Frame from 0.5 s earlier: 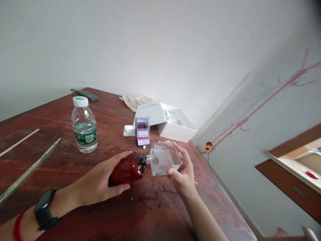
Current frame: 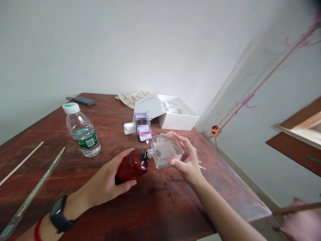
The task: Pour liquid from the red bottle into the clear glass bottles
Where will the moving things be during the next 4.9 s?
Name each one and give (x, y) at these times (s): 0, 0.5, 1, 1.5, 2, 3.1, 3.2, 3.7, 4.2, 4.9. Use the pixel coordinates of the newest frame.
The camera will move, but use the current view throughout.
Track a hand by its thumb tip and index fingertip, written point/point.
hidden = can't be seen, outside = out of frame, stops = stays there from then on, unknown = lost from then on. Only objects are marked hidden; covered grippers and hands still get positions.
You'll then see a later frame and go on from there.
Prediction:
round red glass bottle: (133, 166) (133, 166) (133, 166) (133, 166) (133, 166) (132, 164) (131, 164) stops
tall square clear glass bottle: (167, 151) (167, 150) (167, 149) (168, 149) (167, 150) (163, 148) (161, 146) (159, 142) stops
right hand: (167, 162)/(172, 136) (168, 161)/(172, 136) (168, 160)/(173, 135) (169, 160)/(173, 136) (167, 161)/(173, 136) (164, 156)/(167, 133) (162, 155)/(165, 132) (162, 152)/(162, 129) (162, 154)/(162, 129) (159, 154)/(161, 128)

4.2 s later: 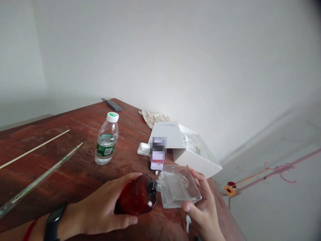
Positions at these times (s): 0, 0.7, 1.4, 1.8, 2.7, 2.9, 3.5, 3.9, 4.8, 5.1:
tall square clear glass bottle: (180, 187) (181, 188) (181, 188) (182, 189) (182, 190) (182, 190) (183, 191) (184, 192) stops
right hand: (183, 208)/(185, 171) (181, 208)/(186, 171) (183, 210)/(189, 171) (182, 212)/(190, 171) (182, 212)/(189, 171) (183, 213)/(190, 171) (183, 212)/(190, 171) (183, 215)/(191, 173) (183, 219)/(192, 174) (182, 222)/(193, 175)

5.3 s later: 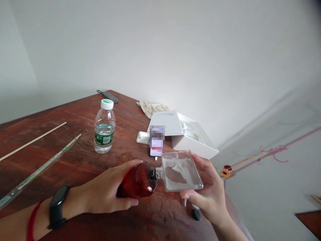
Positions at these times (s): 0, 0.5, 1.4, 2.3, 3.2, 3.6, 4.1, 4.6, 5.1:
round red glass bottle: (139, 180) (140, 180) (141, 183) (140, 183) (138, 179) (137, 179) (136, 179) (136, 179) (138, 190)
tall square clear glass bottle: (182, 171) (182, 172) (183, 176) (180, 173) (176, 167) (173, 166) (169, 164) (167, 166) (168, 181)
left hand: (135, 202)/(147, 165) (134, 204)/(147, 166) (134, 205)/(147, 167) (134, 206)/(146, 166) (134, 204)/(145, 163) (133, 204)/(143, 162) (131, 205)/(142, 162) (133, 207)/(142, 164) (134, 222)/(145, 173)
right hand: (180, 195)/(191, 154) (182, 199)/(192, 155) (183, 205)/(193, 157) (180, 201)/(189, 155) (175, 189)/(183, 149) (173, 188)/(181, 148) (168, 189)/(176, 145) (170, 193)/(175, 146) (171, 219)/(175, 156)

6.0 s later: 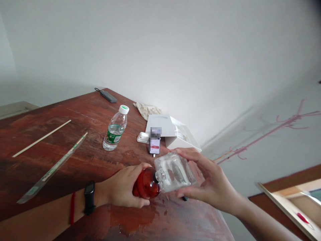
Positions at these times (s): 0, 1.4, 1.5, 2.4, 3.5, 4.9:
round red glass bottle: (147, 183) (146, 185) (146, 185) (149, 183) (145, 164) (145, 179)
tall square clear glass bottle: (175, 171) (169, 174) (168, 174) (177, 174) (167, 160) (177, 169)
left hand: (146, 207)/(151, 172) (147, 210)/(153, 174) (146, 210)/(153, 174) (149, 209)/(153, 171) (148, 179)/(148, 155) (148, 198)/(148, 161)
right hand: (176, 199)/(176, 153) (170, 199)/(167, 152) (171, 199)/(167, 153) (182, 187)/(186, 155) (158, 167)/(165, 152) (145, 181)/(154, 160)

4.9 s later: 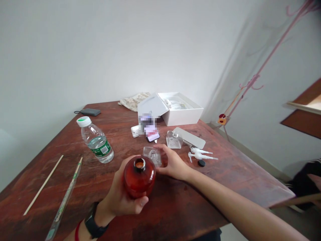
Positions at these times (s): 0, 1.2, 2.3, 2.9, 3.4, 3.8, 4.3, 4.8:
round red glass bottle: (139, 177) (161, 202) (142, 181) (153, 183) (159, 189) (169, 172) (179, 149) (177, 146)
tall square clear glass bottle: (152, 157) (148, 164) stops
left hand: (148, 194)/(137, 157) (165, 240)/(154, 178) (153, 210)/(140, 160) (158, 217)/(143, 160) (164, 238)/(144, 161) (136, 177)/(135, 152) (135, 160)/(135, 156) (147, 173)/(142, 152)
right hand: (151, 173)/(152, 149) (152, 175)/(147, 149) (165, 180)/(156, 156) outside/(146, 164) outside/(149, 175) (174, 207)/(159, 156) (175, 152)/(173, 135) (173, 147)/(173, 134)

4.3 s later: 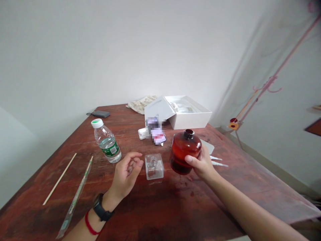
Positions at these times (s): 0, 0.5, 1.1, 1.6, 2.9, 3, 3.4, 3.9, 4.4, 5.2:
round red glass bottle: (186, 153) (183, 149) (181, 149) (178, 151) stops
left hand: (143, 161)/(142, 158) (153, 175)/(148, 154) (150, 174)/(150, 154) (149, 176)/(150, 155) (147, 175)/(148, 155) (148, 175)/(148, 154) (148, 178)/(148, 155) unknown
right hand: (182, 156)/(180, 139) (180, 151)/(179, 137) (176, 156)/(180, 139) (173, 161)/(176, 142) (172, 161)/(173, 143) (172, 161)/(173, 143) (172, 162)/(174, 143) (172, 163)/(174, 143) (170, 162)/(172, 142) (170, 165)/(171, 139)

